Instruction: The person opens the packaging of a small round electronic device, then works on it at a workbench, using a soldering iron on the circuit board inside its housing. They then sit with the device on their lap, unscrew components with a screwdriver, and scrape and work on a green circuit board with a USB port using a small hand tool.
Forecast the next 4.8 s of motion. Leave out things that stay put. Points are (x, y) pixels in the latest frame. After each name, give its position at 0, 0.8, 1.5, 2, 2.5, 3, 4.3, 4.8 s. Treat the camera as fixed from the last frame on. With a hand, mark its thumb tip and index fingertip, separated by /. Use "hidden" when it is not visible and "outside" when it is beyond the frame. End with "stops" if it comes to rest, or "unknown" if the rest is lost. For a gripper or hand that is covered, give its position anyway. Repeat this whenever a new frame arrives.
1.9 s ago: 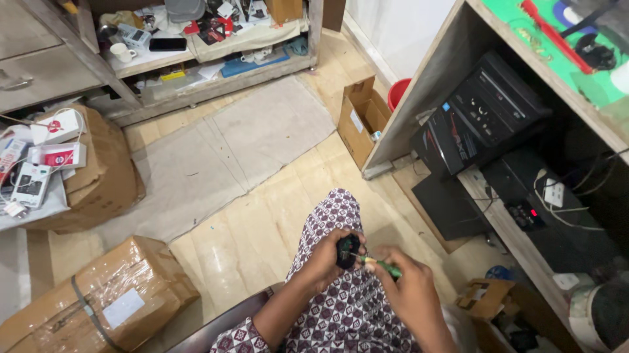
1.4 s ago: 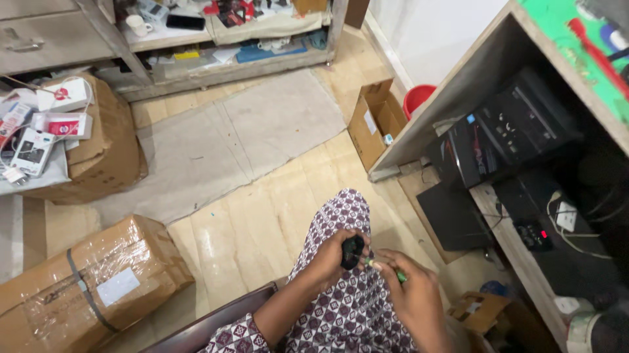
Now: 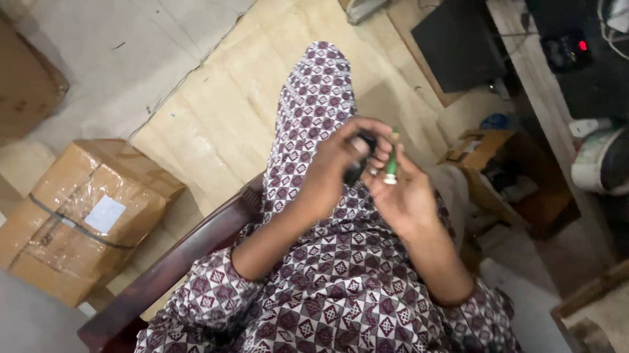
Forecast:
round black device housing: (360, 157) (388, 178) (583, 235) outside outside outside stops
green-handled screwdriver: (392, 159) (413, 143) outside outside outside outside outside outside
green circuit board with USB port: hidden (401, 174) outside outside outside outside outside (621, 312)
left hand: (361, 149)/(384, 133) (385, 170)/(408, 145) outside outside outside outside outside (601, 300)/(596, 291)
right hand: (405, 147)/(386, 145) (422, 153)/(411, 149) outside outside outside outside outside outside

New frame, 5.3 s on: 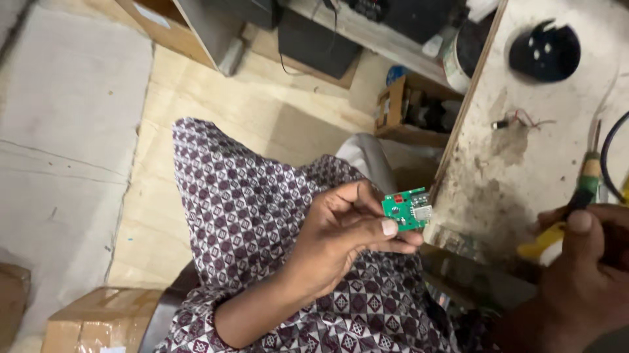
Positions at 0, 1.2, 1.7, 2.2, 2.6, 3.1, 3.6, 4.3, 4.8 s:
green circuit board with USB port: (407, 210) (423, 233) (415, 229) (413, 223) (406, 221) (409, 240) (454, 240) (433, 242) (434, 242)
small yellow-handled knife: (552, 233) (455, 255) (430, 278) (434, 269) (428, 259) (481, 263) (537, 294) (505, 287) (495, 283)
left hand: (389, 221)/(379, 221) (398, 234)/(403, 214) (380, 216)/(397, 211) (389, 227)/(397, 205) (395, 239)/(395, 192) (414, 257)/(408, 225) (461, 261)/(462, 224) (446, 259)/(445, 226) (445, 257)/(450, 219)
right hand: (569, 215)/(575, 211) (442, 239)/(469, 223) (439, 235)/(466, 235) (449, 227)/(467, 227) (442, 217)/(459, 218) (499, 241)/(525, 224) (508, 274)/(523, 273) (481, 272)/(493, 263) (471, 269)/(482, 262)

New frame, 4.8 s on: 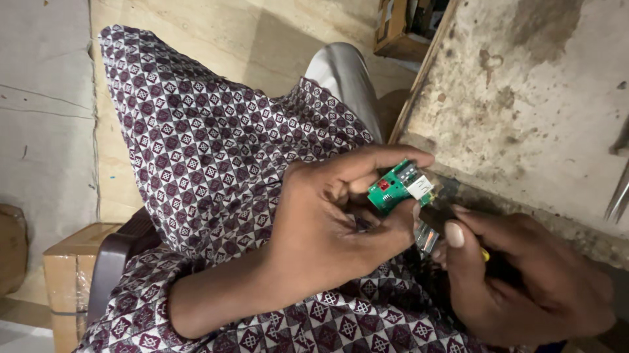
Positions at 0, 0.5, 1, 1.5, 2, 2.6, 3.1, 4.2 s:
right hand: (453, 220)/(469, 212) (449, 217)/(467, 209) (439, 220)/(457, 206) (439, 216)/(459, 202) (441, 208)/(459, 206) (448, 212)/(460, 204) (445, 215)/(461, 204) (444, 210)/(459, 207)

